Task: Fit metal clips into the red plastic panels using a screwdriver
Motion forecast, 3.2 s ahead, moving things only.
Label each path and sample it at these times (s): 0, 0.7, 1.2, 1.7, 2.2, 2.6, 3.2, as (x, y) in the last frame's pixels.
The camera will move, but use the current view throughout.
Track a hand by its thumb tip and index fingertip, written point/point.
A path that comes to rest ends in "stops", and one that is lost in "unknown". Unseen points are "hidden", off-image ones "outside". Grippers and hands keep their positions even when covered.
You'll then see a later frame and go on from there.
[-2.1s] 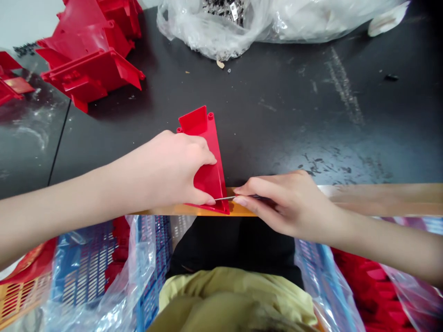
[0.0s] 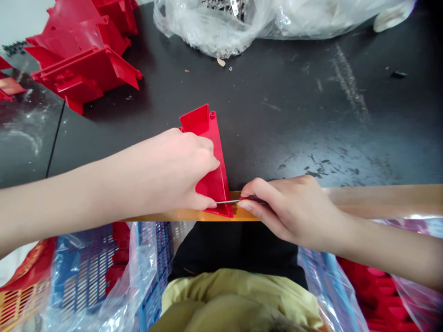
small screwdriver: (251, 200) (249, 199) (249, 199) (250, 199) (256, 190) (240, 203) (243, 204)
left hand: (213, 198)/(198, 188) (211, 195)/(202, 178) (211, 193)/(205, 174) (212, 194)/(205, 172) (197, 174)/(215, 160) (196, 212)/(205, 163) (204, 204)/(206, 167)
right hand: (241, 201)/(247, 199) (241, 200)/(247, 201) (242, 198)/(252, 205) (239, 196)/(259, 209) (251, 191)/(243, 197) (235, 209)/(219, 207) (232, 205)/(233, 215)

